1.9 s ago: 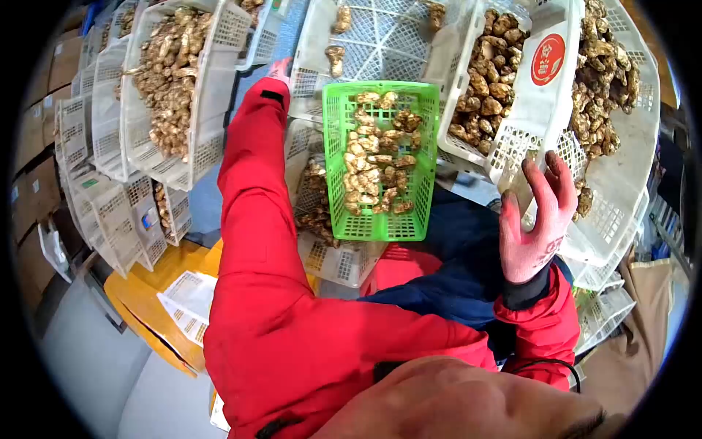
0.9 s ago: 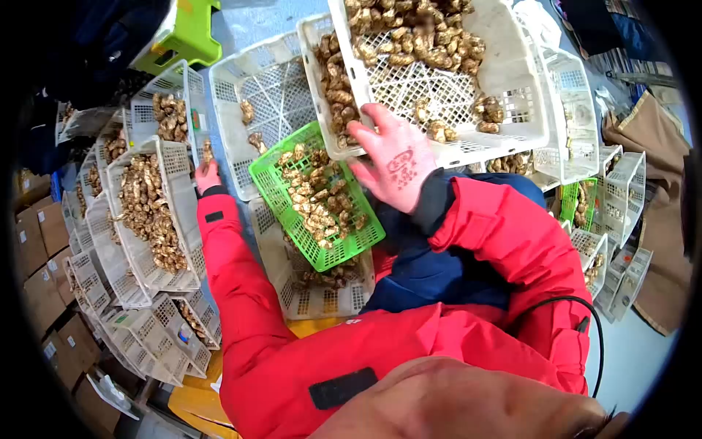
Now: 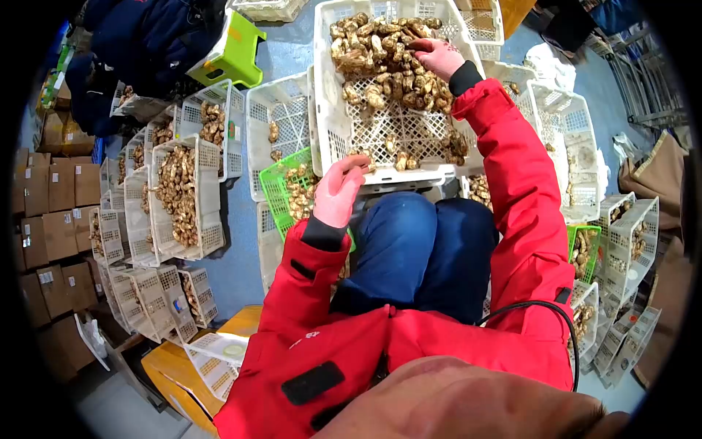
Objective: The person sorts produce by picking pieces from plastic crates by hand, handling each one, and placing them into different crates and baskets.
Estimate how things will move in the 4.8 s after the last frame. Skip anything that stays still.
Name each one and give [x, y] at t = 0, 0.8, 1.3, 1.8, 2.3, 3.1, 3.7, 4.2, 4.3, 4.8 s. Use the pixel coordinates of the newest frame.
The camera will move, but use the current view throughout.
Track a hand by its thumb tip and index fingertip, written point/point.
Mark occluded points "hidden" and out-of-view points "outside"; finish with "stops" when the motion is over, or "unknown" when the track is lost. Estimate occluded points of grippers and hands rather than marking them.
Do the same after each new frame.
pale thick-stemmed mushroom: hidden [377, 129] [343, 178] [304, 209] hidden hidden hidden hidden hidden hidden
large wide-capped mushroom: hidden hidden hidden hidden hidden hidden hidden [410, 114] [396, 139] [369, 145]
left hand: [356, 171]/[360, 161] [335, 195]/[342, 184] [344, 192]/[347, 178] [309, 225]/[298, 205] [294, 274]/[285, 266] [352, 179]/[357, 165] [395, 198]/[406, 187] [351, 176]/[357, 159] [358, 179]/[356, 151] [358, 176]/[360, 156]
right hand: [415, 52]/[409, 42] [394, 123]/[384, 112] [374, 171]/[351, 154] [424, 119]/[415, 112] [390, 89]/[387, 71] [382, 195]/[374, 160] [450, 93]/[455, 74] [428, 116]/[413, 96] [418, 141]/[399, 115] [380, 164]/[377, 129]

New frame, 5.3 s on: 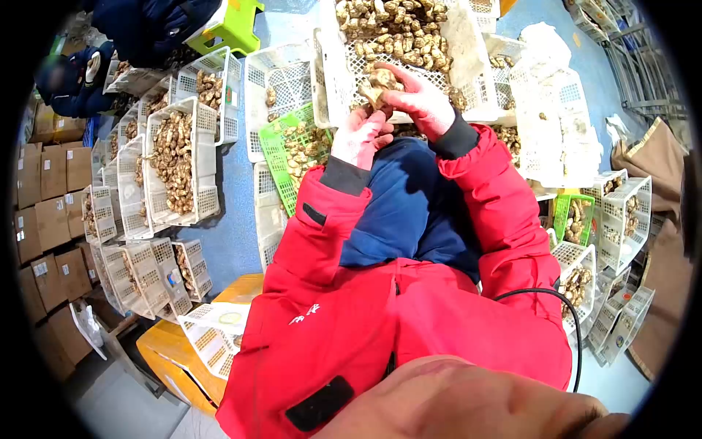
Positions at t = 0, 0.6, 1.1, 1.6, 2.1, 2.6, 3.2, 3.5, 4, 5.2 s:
large wide-capped mushroom: [377, 86] [363, 97] [261, 207] hidden hidden hidden hidden hidden hidden hidden
stubby brown mushroom: hidden hidden hidden hidden [339, 105] [335, 118] hidden hidden hidden hidden
mottled brown mushroom: hidden hidden hidden hidden hidden hidden hidden [427, 48] [450, 32] hidden
left hand: [375, 113]/[379, 108] [365, 119]/[371, 113] [271, 217]/[271, 217] [265, 218]/[267, 216] [322, 122]/[341, 116] [336, 131]/[338, 116] [351, 128]/[363, 122] [344, 128]/[356, 123] [358, 131]/[369, 126] [351, 110]/[361, 101]
right hand: [392, 93]/[380, 73] [387, 94]/[377, 83] [430, 43]/[431, 33] [412, 54]/[409, 44] [365, 105]/[343, 82] [364, 117]/[351, 93] [522, 101]/[520, 90] [428, 51]/[437, 43] [468, 34]/[450, 17] [388, 72]/[380, 63]

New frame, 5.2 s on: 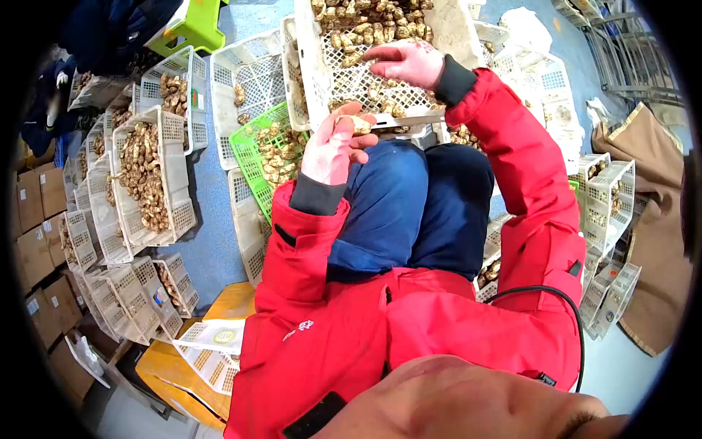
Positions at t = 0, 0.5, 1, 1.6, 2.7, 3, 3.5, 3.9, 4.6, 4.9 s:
small pale oval mushroom: [358, 125] [318, 124] [326, 152] [288, 177] [285, 187] [308, 180] [337, 174] [371, 138] [497, 90] [407, 108]
small tan mushroom: hidden hidden hidden [388, 85] [390, 102] hidden hidden hidden hidden hidden
left hand: [341, 122]/[349, 107] [290, 115]/[320, 107] [308, 148]/[314, 126] [259, 169]/[285, 153] [245, 186]/[273, 164] [263, 179]/[298, 154] [294, 164]/[331, 142] [329, 151]/[358, 123] unknown
right hand: [379, 71]/[368, 60] [403, 54]/[396, 50] [404, 51]/[396, 46] [392, 93]/[402, 85] [399, 118]/[381, 80] [554, 117]/[559, 102] [552, 106]/[555, 98] [385, 150]/[367, 116] [510, 93]/[492, 66] [423, 112]/[403, 86]

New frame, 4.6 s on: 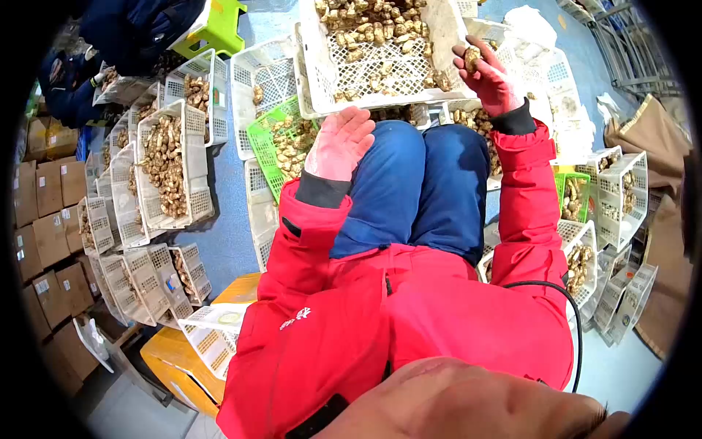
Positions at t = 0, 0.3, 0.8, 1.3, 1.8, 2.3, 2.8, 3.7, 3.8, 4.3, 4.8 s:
small pale oval mushroom: [472, 59] [386, 77] [328, 107] [324, 117] [324, 118] [322, 116] [338, 105] hidden hidden hidden hidden
short cream and brown mushroom: hidden hidden hidden hidden hidden hidden hidden hidden hidden [360, 43] [332, 116]
right hand: [481, 58]/[467, 40] [396, 76]/[383, 61] [331, 109]/[322, 98] [339, 103]/[321, 102] [336, 106]/[322, 103] [327, 118]/[317, 105] [347, 105]/[335, 89] [420, 28]/[427, 23] [421, 26]/[426, 22] [369, 32]/[363, 29] [338, 122]/[320, 99]

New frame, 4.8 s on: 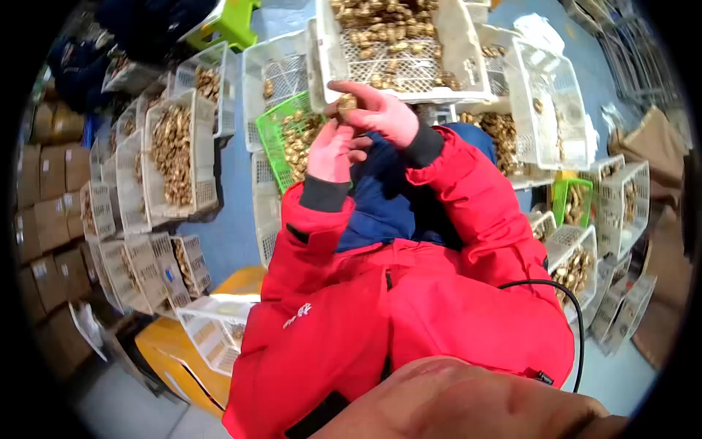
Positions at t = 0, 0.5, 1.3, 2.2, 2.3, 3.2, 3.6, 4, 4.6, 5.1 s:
short cream and brown mushroom: [347, 104] [389, 77] [490, 41] hidden hidden hidden hidden hidden hidden hidden
slender brown mushroom: hidden hidden hidden hidden [374, 54] [354, 88] [361, 75] [339, 97] [334, 101] [515, 80]
left hand: [343, 126]/[352, 114] [337, 127]/[349, 122] [337, 119]/[350, 117] [320, 118]/[328, 113] [334, 106]/[346, 100] [340, 107]/[351, 98] [315, 111]/[318, 96] [292, 111]/[307, 82] [287, 113]/[304, 86] [305, 106]/[327, 93]
right hand: [352, 109]/[335, 87] [394, 83]/[379, 61] [495, 31]/[493, 22] [409, 29]/[409, 21] [387, 55]/[373, 27] [357, 97]/[348, 60] [372, 79]/[361, 59] [349, 95]/[337, 80] [344, 101]/[332, 88] [516, 82]/[518, 70]

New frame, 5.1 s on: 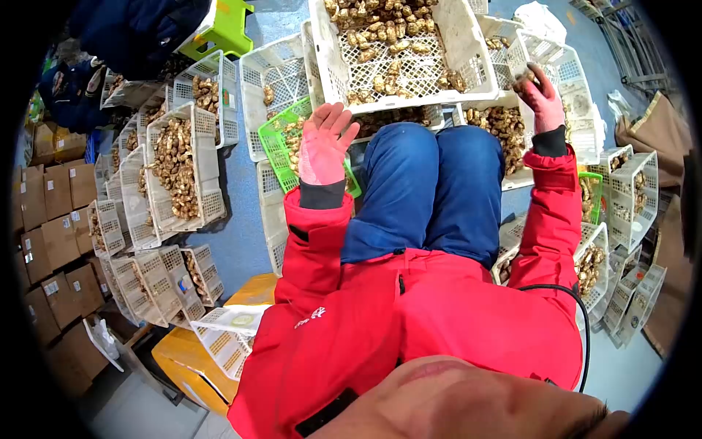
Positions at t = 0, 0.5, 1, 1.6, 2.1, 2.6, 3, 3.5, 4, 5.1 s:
slender tan mushroom: hidden hidden [412, 14] [530, 95] hidden hidden hidden hidden hidden hidden
white-stemmed mushroom: hidden hidden hidden hidden hidden [371, 33] [339, 132] [312, 157] [328, 141] [327, 155]
left hand: [304, 124]/[327, 107] [304, 131]/[320, 121] [311, 135]/[329, 125] [324, 152]/[345, 139] [310, 141]/[324, 129] [302, 143]/[321, 130] [296, 175]/[317, 153] [297, 166]/[305, 151] [285, 178]/[288, 148] [283, 178]/[294, 144]
right hand: [525, 82]/[526, 67] [401, 46]/[391, 35] [427, 6]/[414, 7] [526, 90]/[531, 81] [421, 43]/[415, 32] [382, 28]/[366, 22] [347, 132]/[322, 112] [335, 169]/[316, 148] [339, 142]/[328, 115] [330, 165]/[318, 136]

